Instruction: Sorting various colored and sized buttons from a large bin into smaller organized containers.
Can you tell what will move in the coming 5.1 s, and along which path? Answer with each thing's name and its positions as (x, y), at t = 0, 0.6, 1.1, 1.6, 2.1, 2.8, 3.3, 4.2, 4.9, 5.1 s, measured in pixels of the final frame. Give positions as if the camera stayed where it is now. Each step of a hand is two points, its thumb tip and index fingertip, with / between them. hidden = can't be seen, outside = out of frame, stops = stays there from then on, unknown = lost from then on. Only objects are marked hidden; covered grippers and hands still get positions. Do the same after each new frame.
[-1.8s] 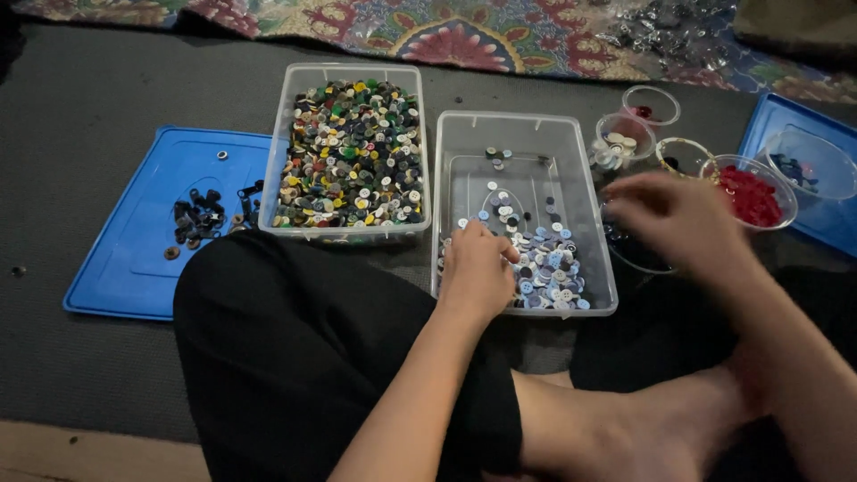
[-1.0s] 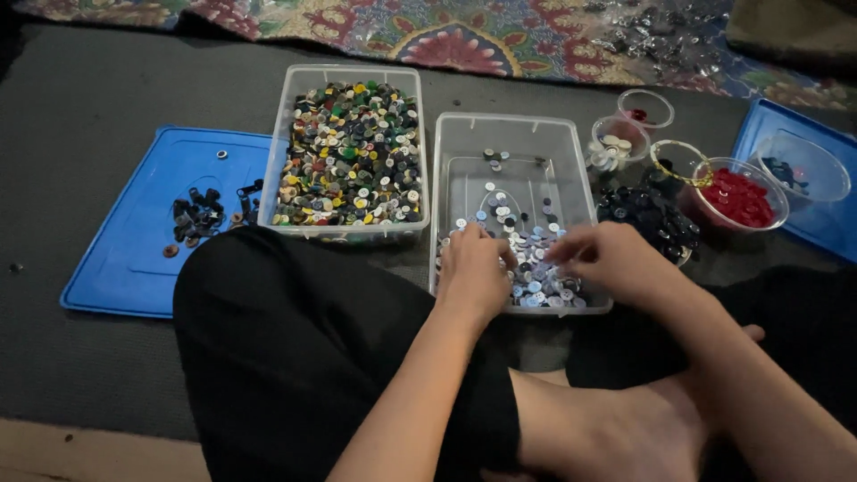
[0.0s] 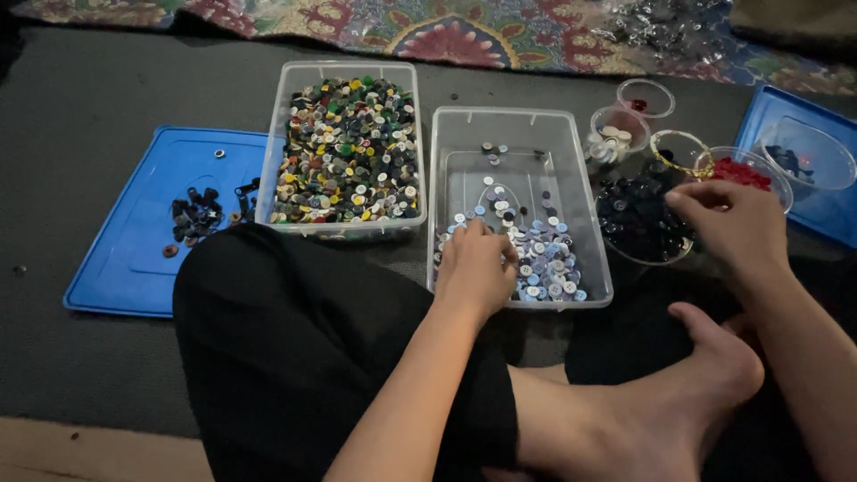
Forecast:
left hand: (505, 266)/(507, 264) (517, 276)/(510, 265) (499, 263)/(500, 257) (508, 262)/(492, 260) (495, 231)/(489, 231) (487, 222)/(492, 216) (493, 207)/(496, 195) (506, 211)/(508, 207) (493, 178)/(498, 194) (485, 179)/(498, 195)
right hand: (677, 203)/(684, 200) (560, 286)/(547, 263) (537, 259)/(537, 252) (547, 251)/(545, 245) (554, 213)/(555, 218) (563, 165)/(570, 185) (519, 213)/(518, 204) (559, 254)/(536, 250) (563, 230)/(564, 234) (563, 227)/(565, 240)

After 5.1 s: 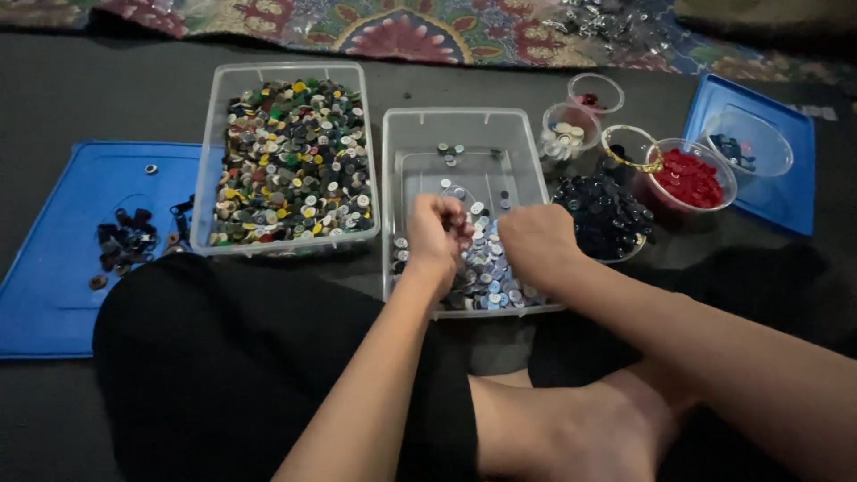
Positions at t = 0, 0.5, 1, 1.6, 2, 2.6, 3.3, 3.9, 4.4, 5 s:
black button: hidden (503, 202) (524, 251) hidden hidden hidden hidden hidden hidden hidden
left hand: (440, 191)/(454, 207) (494, 215)/(485, 214) (441, 213)/(446, 222) (545, 195)/(560, 192) (503, 234)/(509, 212) (480, 246)/(489, 243) (500, 281)/(492, 279) (391, 222)/(392, 229) (410, 237)/(406, 256) (457, 231)/(464, 225)
right hand: (522, 235)/(524, 248) (514, 210)/(512, 209) (509, 225)/(502, 240) (554, 210)/(528, 211) (631, 203)/(605, 181) (598, 197)/(592, 179) (528, 268)/(530, 253) (586, 202)/(586, 190) (635, 199)/(628, 194) (639, 185)/(631, 178)

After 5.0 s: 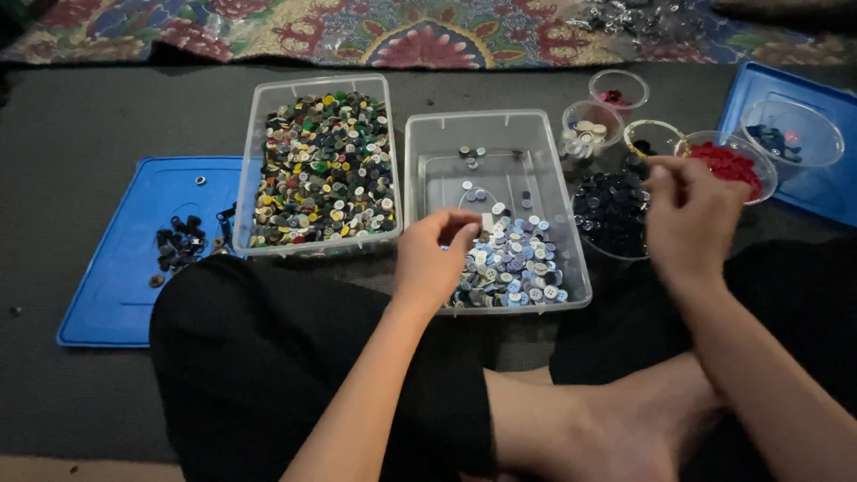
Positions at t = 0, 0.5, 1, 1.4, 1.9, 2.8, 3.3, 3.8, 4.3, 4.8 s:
left hand: (471, 229)/(479, 223) (456, 217)/(464, 224) (475, 290)/(488, 293) (485, 291)/(489, 291) (496, 271)/(496, 272) (498, 241)/(499, 245) (475, 236)/(488, 235) (618, 188)/(631, 176) (549, 200)/(550, 171) (450, 268)/(447, 261)
right hand: (658, 177)/(650, 169) (562, 264)/(555, 261) (565, 286)/(555, 280) (558, 282)/(559, 277) (534, 257)/(533, 241) (525, 246)/(527, 236) (652, 186)/(650, 176) (669, 196)/(659, 173) (653, 186)/(645, 167) (515, 299)/(506, 292)

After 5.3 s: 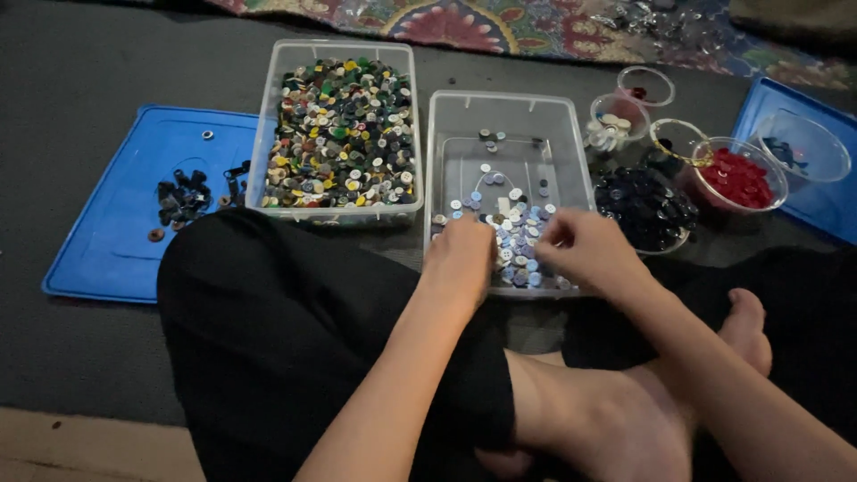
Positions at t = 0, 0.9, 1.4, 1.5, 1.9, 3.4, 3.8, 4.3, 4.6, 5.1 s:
dark button: hidden hidden hidden (494, 210) (511, 209) (527, 199) (530, 204) hidden hidden hidden
left hand: (470, 254)/(482, 248) (462, 203)/(466, 216) (475, 219)/(477, 219) (489, 218)/(490, 213) (509, 211)/(508, 209) (522, 205)/(517, 208) (523, 207)/(518, 206) (501, 214)/(504, 199) (489, 216)/(495, 212) (517, 203)/(517, 205)
right hand: (538, 256)/(545, 247) (503, 214)/(496, 209) (527, 205)/(527, 197) (527, 210)/(529, 204) (518, 234)/(521, 230) (540, 207)/(533, 194) (545, 205)/(537, 200) (658, 160)/(643, 145) (636, 154)/(625, 175) (524, 214)/(527, 193)

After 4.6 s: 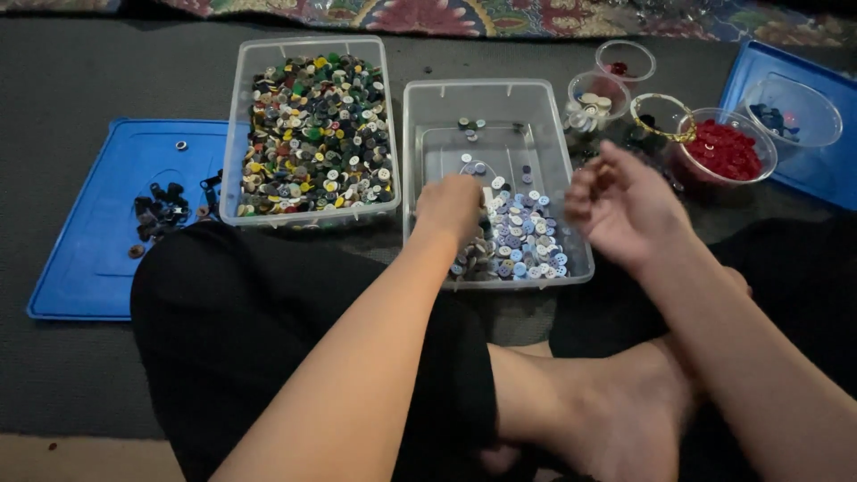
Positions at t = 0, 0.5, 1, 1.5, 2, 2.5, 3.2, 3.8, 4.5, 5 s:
black button: hidden hidden hidden (499, 199) (460, 199) hidden hidden hidden hidden hidden
left hand: (469, 213)/(475, 207) (494, 199)/(495, 200) (502, 211)/(503, 217) (493, 206)/(492, 205) (466, 186)/(471, 202) (477, 191)/(482, 196) (506, 257)/(519, 255) (477, 247)/(489, 242) (500, 262)/(501, 260) (505, 199)/(505, 210)
right hand: (611, 141)/(600, 165) (499, 211)/(501, 188) (517, 207)/(512, 202) (541, 188)/(531, 215) (548, 178)/(545, 193) (547, 195)/(553, 206) (577, 168)/(574, 192) (530, 277)/(517, 271) (522, 268)/(528, 264) (549, 204)/(566, 216)

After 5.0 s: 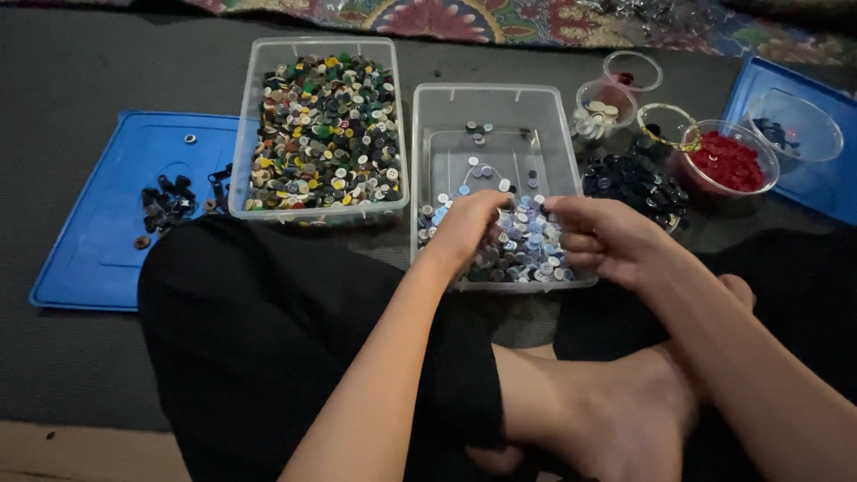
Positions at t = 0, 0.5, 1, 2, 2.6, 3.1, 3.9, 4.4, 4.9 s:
handful of dark buttons: hidden (596, 231) hidden hidden hidden hidden (592, 215) (596, 210) (600, 205)
left hand: (506, 198)/(506, 209) (512, 265)/(506, 260) (504, 230)/(505, 237) (512, 221)/(508, 221) (497, 270)/(497, 264) (501, 232)/(502, 241) (493, 256)/(491, 256) (516, 210)/(516, 217) (519, 228)/(517, 232)
right hand: (550, 203)/(566, 215) (580, 193)/(568, 191) (546, 271)/(537, 259) (542, 272)/(533, 267) (543, 272)/(536, 270) (541, 271)/(533, 269) (584, 183)/(574, 183) (533, 210)/(530, 212) (600, 174)/(600, 195)

